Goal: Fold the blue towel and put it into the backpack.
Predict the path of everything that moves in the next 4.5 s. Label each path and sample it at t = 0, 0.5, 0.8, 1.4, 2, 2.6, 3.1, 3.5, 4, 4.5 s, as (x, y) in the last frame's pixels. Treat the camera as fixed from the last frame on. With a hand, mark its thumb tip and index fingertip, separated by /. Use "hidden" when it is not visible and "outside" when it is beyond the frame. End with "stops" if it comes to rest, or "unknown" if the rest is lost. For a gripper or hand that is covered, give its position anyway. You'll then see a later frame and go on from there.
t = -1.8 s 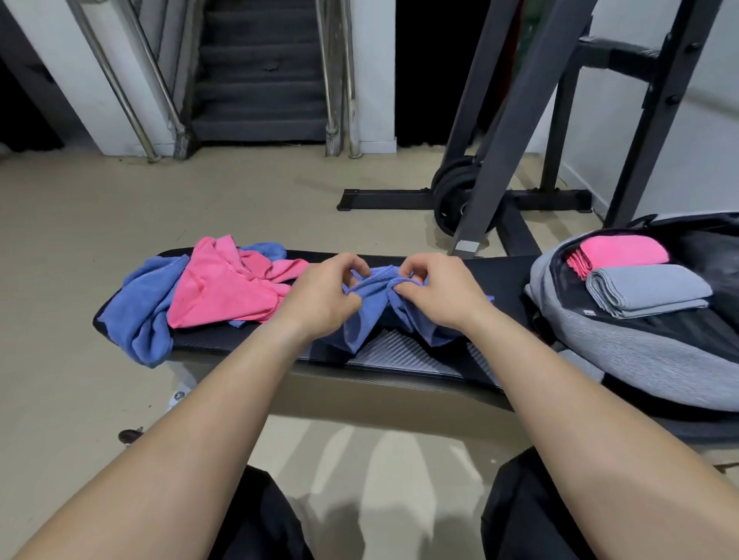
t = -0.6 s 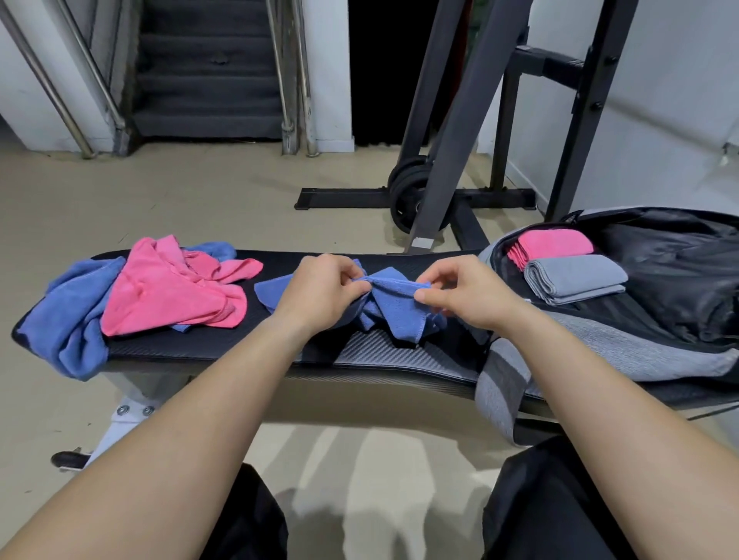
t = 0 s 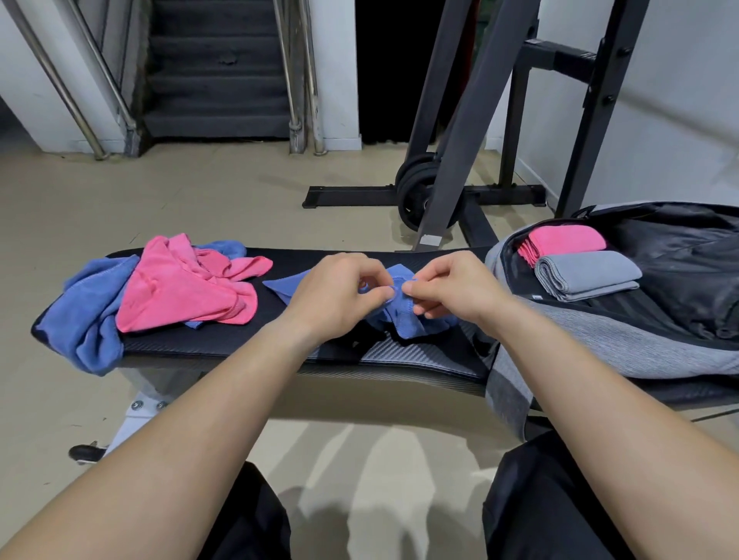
blue towel: (397, 307) (391, 307) (397, 306) (432, 266) (426, 276) (420, 273) (415, 281) (414, 283) (409, 279) (380, 212)
left hand: (393, 289)/(388, 294) (395, 288)/(386, 291) (401, 285)/(388, 294) (429, 313)/(420, 324) (398, 283)/(385, 278) (300, 296)/(299, 288) (310, 304)/(302, 298) (314, 300)/(299, 293) (280, 265)/(278, 284) (194, 109)/(212, 124)
right hand: (404, 289)/(412, 294) (399, 296)/(400, 294) (404, 290)/(405, 292) (443, 141)/(434, 149) (408, 168)/(400, 177) (495, 179)/(487, 181) (490, 193)/(484, 198) (499, 196)/(492, 203) (509, 191)/(504, 202) (569, 45)/(553, 59)

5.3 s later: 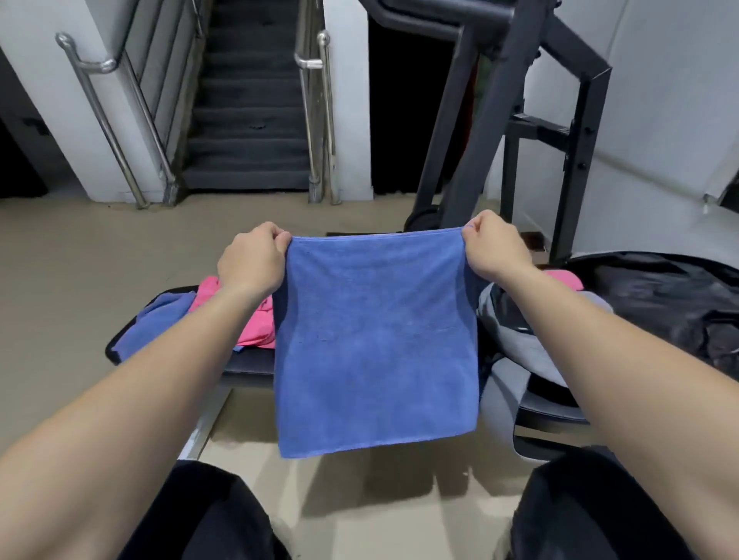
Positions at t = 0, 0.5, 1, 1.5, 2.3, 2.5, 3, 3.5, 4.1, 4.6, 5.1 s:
blue towel: (378, 338) (379, 319) (378, 323) (377, 339) (377, 340) (376, 341) (372, 344) (372, 342) (366, 343) (364, 342) (370, 328)
left hand: (278, 231)/(279, 242) (310, 249)/(311, 259) (305, 278)/(302, 289) (302, 339)/(297, 343) (307, 364)/(305, 366) (309, 369)/(304, 371) (367, 330)/(361, 312) (340, 341)/(321, 315) (315, 344)/(319, 328) (315, 332)/(317, 324) (355, 288)/(364, 273)
right hand: (473, 227)/(470, 235) (452, 242)/(445, 249) (464, 253)/(454, 273) (444, 334)/(446, 318) (448, 351)/(441, 334) (447, 352)/(439, 341) (374, 325)/(378, 307) (402, 335)/(416, 309) (380, 353)/(377, 320) (380, 358)/(375, 324) (371, 341)/(375, 314)

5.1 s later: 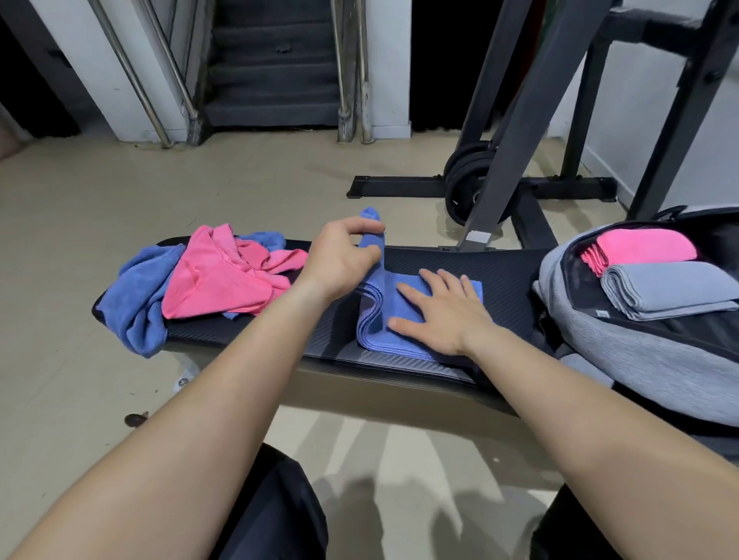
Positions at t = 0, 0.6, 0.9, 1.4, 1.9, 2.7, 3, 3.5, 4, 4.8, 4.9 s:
blue towel: (390, 300) (442, 336) (434, 313) (446, 328) (431, 315) (426, 332) (417, 320) (415, 317) (416, 307) (413, 314) (413, 315)
left hand: (372, 248)/(385, 228) (456, 297)/(465, 275) (476, 312)/(481, 289) (449, 308)/(443, 274) (407, 289)/(413, 265) (416, 279)/(407, 279) (398, 276)/(383, 280) (379, 294)/(365, 288) (369, 286)/(367, 272) (361, 321)/(376, 308) (360, 327)/(380, 313)
right hand: (391, 318)/(399, 281) (482, 327)/(482, 299) (487, 328)/(483, 309) (454, 299)/(447, 266) (451, 309)/(458, 277) (441, 281)/(433, 281) (435, 275)/(431, 273) (448, 298)/(455, 296) (456, 286)/(453, 276) (460, 303)/(455, 308) (443, 287)/(458, 313)

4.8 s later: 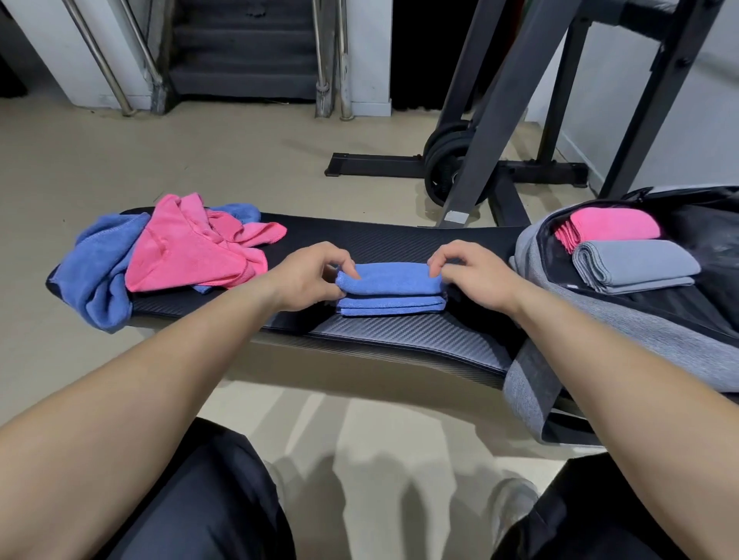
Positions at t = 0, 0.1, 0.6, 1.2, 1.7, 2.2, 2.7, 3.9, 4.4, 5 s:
blue towel: (391, 288) (391, 288) (389, 292) (392, 297) (391, 301) (382, 296) (393, 305) (682, 304) (659, 307) (654, 296)
left hand: (339, 295)/(354, 281) (338, 301)/(358, 286) (385, 246)/(367, 255) (383, 266)/(375, 265) (380, 265)/(366, 251) (369, 265)/(369, 261) (379, 293)/(369, 283) (638, 296)/(631, 287) (647, 288)/(637, 270) (623, 306)/(620, 265)
right hand: (438, 276)/(433, 281) (421, 260)/(436, 287) (389, 287)/(423, 285) (402, 267)/(407, 260) (399, 264)/(412, 257) (394, 264)/(405, 257) (398, 307)/(410, 283) (713, 301)/outside (679, 275)/(689, 284) (644, 290)/(693, 272)

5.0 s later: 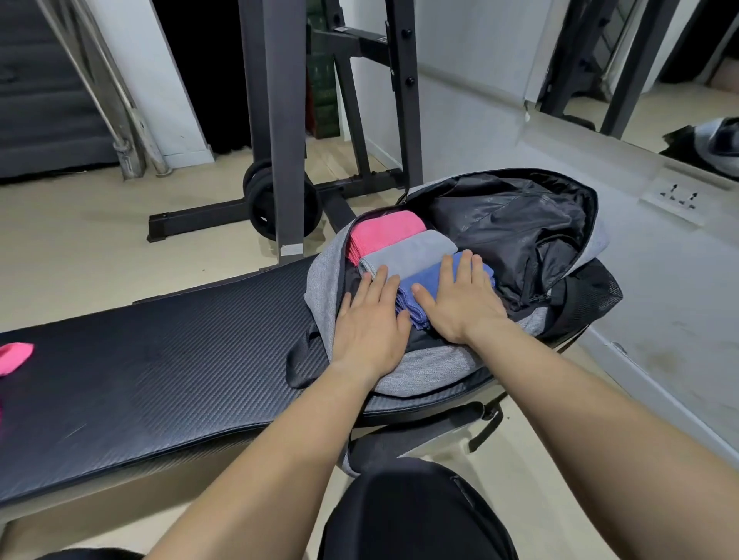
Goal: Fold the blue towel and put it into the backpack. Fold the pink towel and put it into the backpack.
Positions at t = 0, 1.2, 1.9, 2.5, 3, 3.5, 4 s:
pink towel: (13, 358) (13, 358) outside outside (92, 385) (152, 376) (165, 359)
left hand: (403, 307)/(392, 270) outside outside outside (41, 384)/(28, 367) (89, 357)/(93, 369) (80, 354)/(94, 347)
right hand: (418, 285)/(450, 255) (67, 372)/(113, 322) outside outside (82, 323)/(78, 317) (164, 328)/(158, 336) (178, 287)/(177, 290)

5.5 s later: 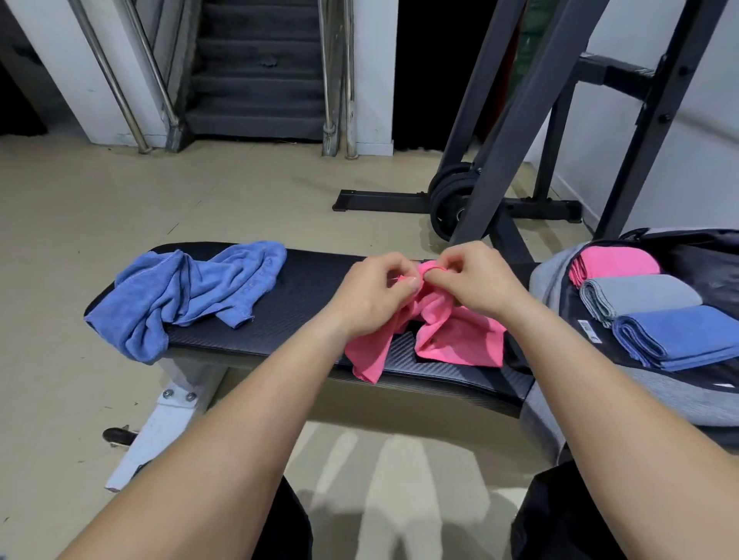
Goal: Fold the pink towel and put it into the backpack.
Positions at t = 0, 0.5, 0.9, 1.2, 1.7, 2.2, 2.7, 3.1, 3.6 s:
pink towel: (425, 314) (396, 294) (396, 300) (411, 304) (411, 304) (420, 317) (421, 322) (418, 322) (417, 310)
left hand: (414, 283)/(419, 287) (341, 230)/(345, 233) (377, 272)/(381, 276) (399, 275)/(402, 280) (377, 257)/(378, 263) (392, 294)/(416, 286) (413, 296)/(417, 297) (419, 291)/(405, 298) (402, 292)/(393, 287)
right hand: (425, 273)/(438, 287) (471, 288)/(459, 287) (432, 276)/(429, 281) (424, 274)/(430, 287) (446, 280)/(455, 285) (424, 298)/(427, 297) (422, 300)/(421, 298) (422, 306)/(416, 298) (442, 257)/(436, 260)

